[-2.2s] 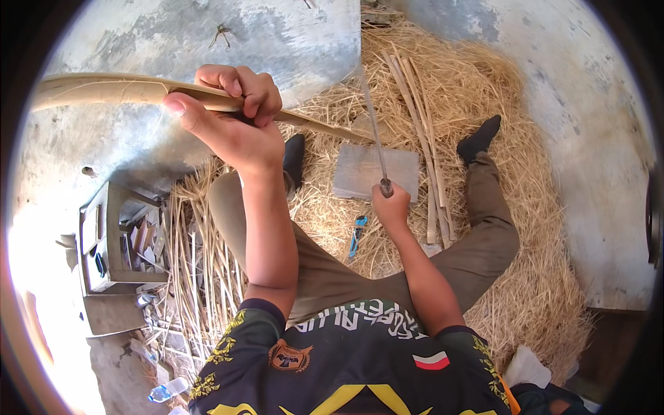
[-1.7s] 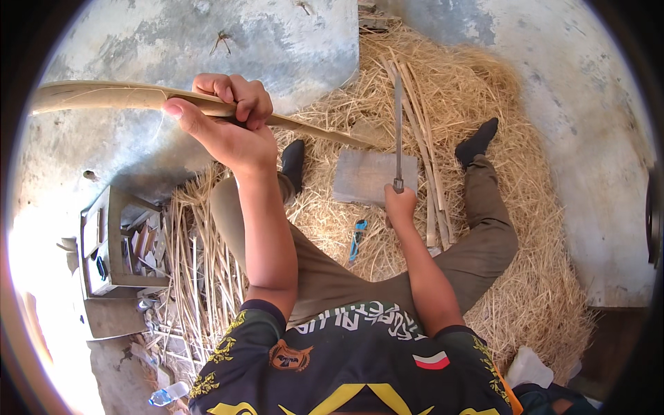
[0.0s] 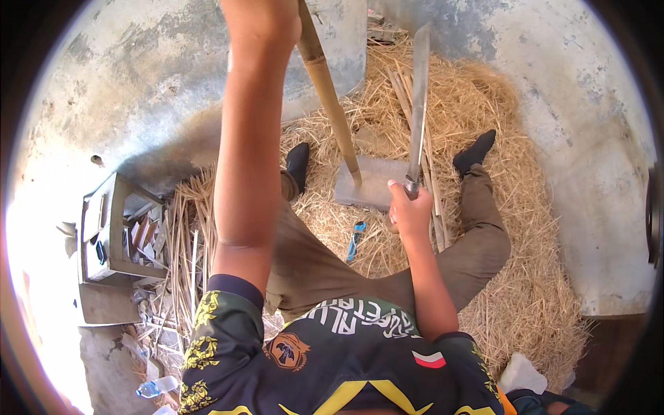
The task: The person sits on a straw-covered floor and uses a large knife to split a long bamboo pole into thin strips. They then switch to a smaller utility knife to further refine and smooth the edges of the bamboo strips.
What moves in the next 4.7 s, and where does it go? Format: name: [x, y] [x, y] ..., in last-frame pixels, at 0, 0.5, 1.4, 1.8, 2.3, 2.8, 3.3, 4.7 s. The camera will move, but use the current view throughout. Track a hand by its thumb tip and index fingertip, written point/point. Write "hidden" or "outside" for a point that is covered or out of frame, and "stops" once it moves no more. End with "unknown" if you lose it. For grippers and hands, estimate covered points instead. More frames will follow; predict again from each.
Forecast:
long bamboo strip: [314, 60] [329, 58] [323, 53] [329, 53] [322, 54] [324, 54] [321, 54] [317, 56]
large machete knife: [418, 122] [397, 165] [377, 179] [389, 164] [378, 170] [394, 155] [383, 170] [373, 187]
right hand: [393, 183]/[397, 200] [388, 210]/[395, 221] [375, 216]/[382, 223] [377, 203]/[384, 213] [376, 214]/[382, 226] [380, 210]/[381, 223] [378, 219]/[381, 229] [364, 227]/[370, 237]

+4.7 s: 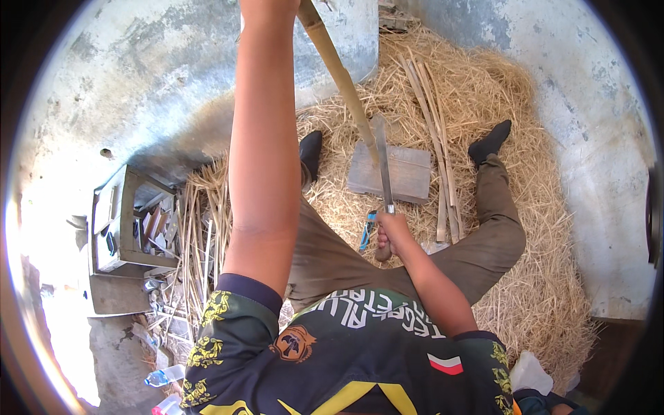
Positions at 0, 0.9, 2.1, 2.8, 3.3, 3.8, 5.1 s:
long bamboo strip: [320, 37] [311, 42] [298, 43] [278, 67] [234, 106] [227, 127] [230, 132]
large machete knife: [385, 174] [430, 139] [439, 122] [441, 147] [425, 127] [427, 123] [442, 97]
left hand: outside outside outside outside [102, 74]/[124, 87] [94, 120]/[109, 127] [95, 126]/[110, 128]
right hand: [376, 216]/[382, 225] [389, 189]/[394, 200] [399, 172]/[402, 184] [418, 153]/[424, 152] [414, 137]/[418, 142] [421, 129]/[429, 138] [441, 89]/[447, 106]

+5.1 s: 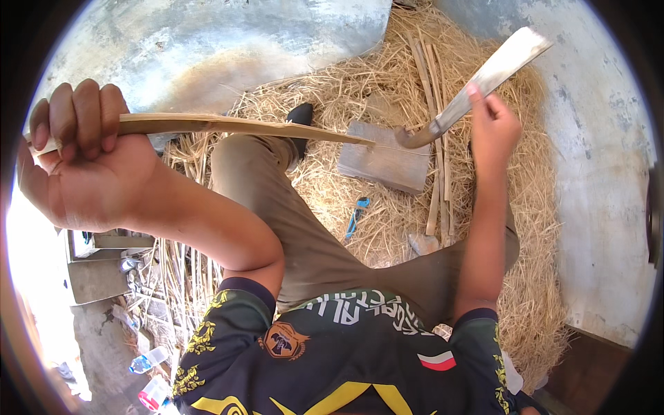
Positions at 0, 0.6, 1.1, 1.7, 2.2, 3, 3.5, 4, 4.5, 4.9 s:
long bamboo strip: [207, 123] [204, 128] [187, 123] [163, 50] [188, 35] [170, 75] [323, 47] [276, 114] [288, 62] [292, 72]
large machete knife: [469, 98] [473, 103] [447, 137] [336, 99] [323, 97] [409, 136] [423, 139] [427, 118] [432, 132] [401, 130]
right hand: [470, 89]/[472, 108] [474, 94]/[477, 108] [449, 134]/[452, 148] [335, 135]/[373, 148] [354, 219]/[358, 219] [403, 238]/[409, 247] [408, 225]/[411, 238] [399, 215]/[402, 224] [393, 216]/[395, 226] [394, 201]/[398, 214]

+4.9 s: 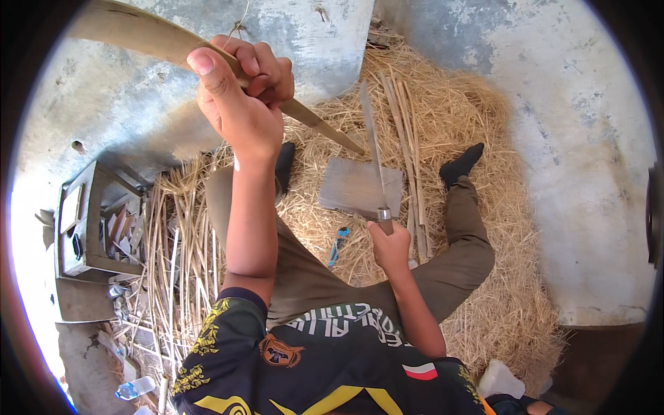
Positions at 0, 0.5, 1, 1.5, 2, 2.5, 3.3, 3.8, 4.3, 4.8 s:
long bamboo strip: [293, 108] [290, 111] [289, 113] [296, 115] [295, 110] [298, 113] [317, 123] [306, 102] [302, 125] [292, 120]
large machete knife: [375, 161] [359, 168] [357, 168] [376, 124] [355, 158] [358, 156] [366, 162] [360, 164] [340, 153] [375, 177]
left hand: [177, 65]/[250, 66] [180, 73]/[255, 74] [177, 76]/[253, 76] [179, 77]/[259, 79] [170, 74]/[249, 73] [169, 77]/[249, 79] [196, 90]/[278, 86] [263, 92]/[306, 97] [196, 66]/[258, 73] [194, 58]/[252, 70]
right hand: [371, 224]/[376, 235] [366, 226]/[371, 235] [364, 217]/[369, 223] [365, 200]/[370, 210] [357, 203]/[362, 210] [361, 206]/[366, 211] [367, 209]/[370, 214] [363, 206]/[367, 212] [350, 212]/[356, 216] [369, 218]/[370, 229]

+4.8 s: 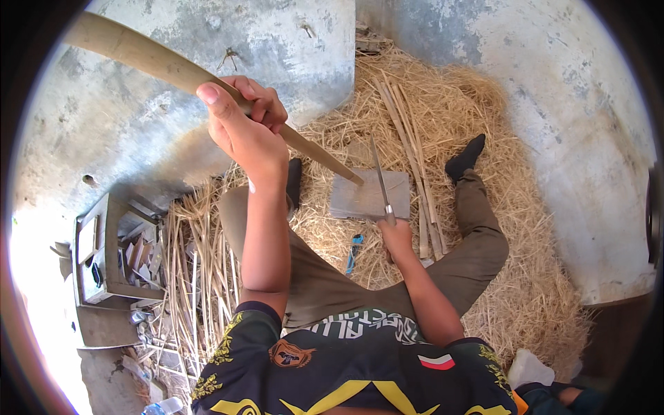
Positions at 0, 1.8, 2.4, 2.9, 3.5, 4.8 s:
long bamboo strip: [288, 135] [268, 128] stops
large machete knife: [381, 182] [409, 144] [389, 133] [378, 137] [400, 146] [362, 184]
left hand: [194, 90]/[247, 94] [177, 87]/[229, 93] [186, 85]/[238, 89] [182, 85]/[234, 90] [188, 89]/[230, 88] [171, 97]/[228, 100]
right hand: [380, 222]/[382, 233] [393, 224]/[394, 234] [383, 217]/[387, 226] [380, 211]/[385, 223] [385, 212]/[387, 226] [379, 232]/[384, 238]

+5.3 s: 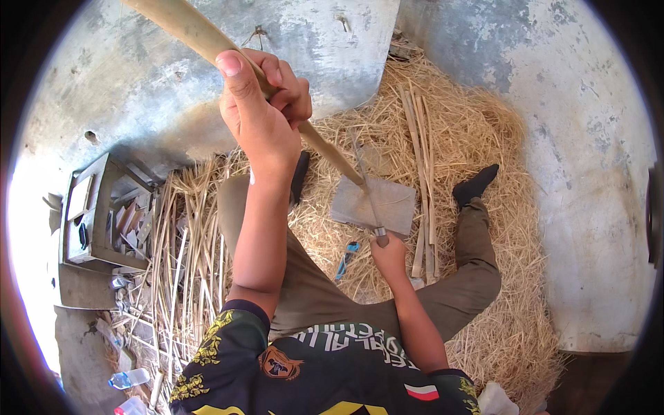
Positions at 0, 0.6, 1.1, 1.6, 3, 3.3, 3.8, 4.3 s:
long bamboo strip: [306, 130] [293, 126] [308, 125] [324, 130] [389, 104] [374, 85] [388, 105] [394, 123]
large machete knife: [367, 187] [369, 193] [372, 190] [383, 182] [375, 202] [390, 159] [393, 165] [394, 166]
left hand: [211, 60]/[270, 77] [204, 58]/[252, 74] [221, 50]/[270, 72] [253, 42]/[288, 72] outside/[385, 26] outside/[365, 15] outside/[387, 35] outside/[408, 45]
right hand: [375, 236]/[380, 239] [371, 242]/[377, 249] [376, 239]/[383, 241] [377, 230]/[381, 235] [374, 241]/[377, 245] [379, 220]/[380, 228] [379, 240]/[379, 251] [381, 251]/[385, 264]

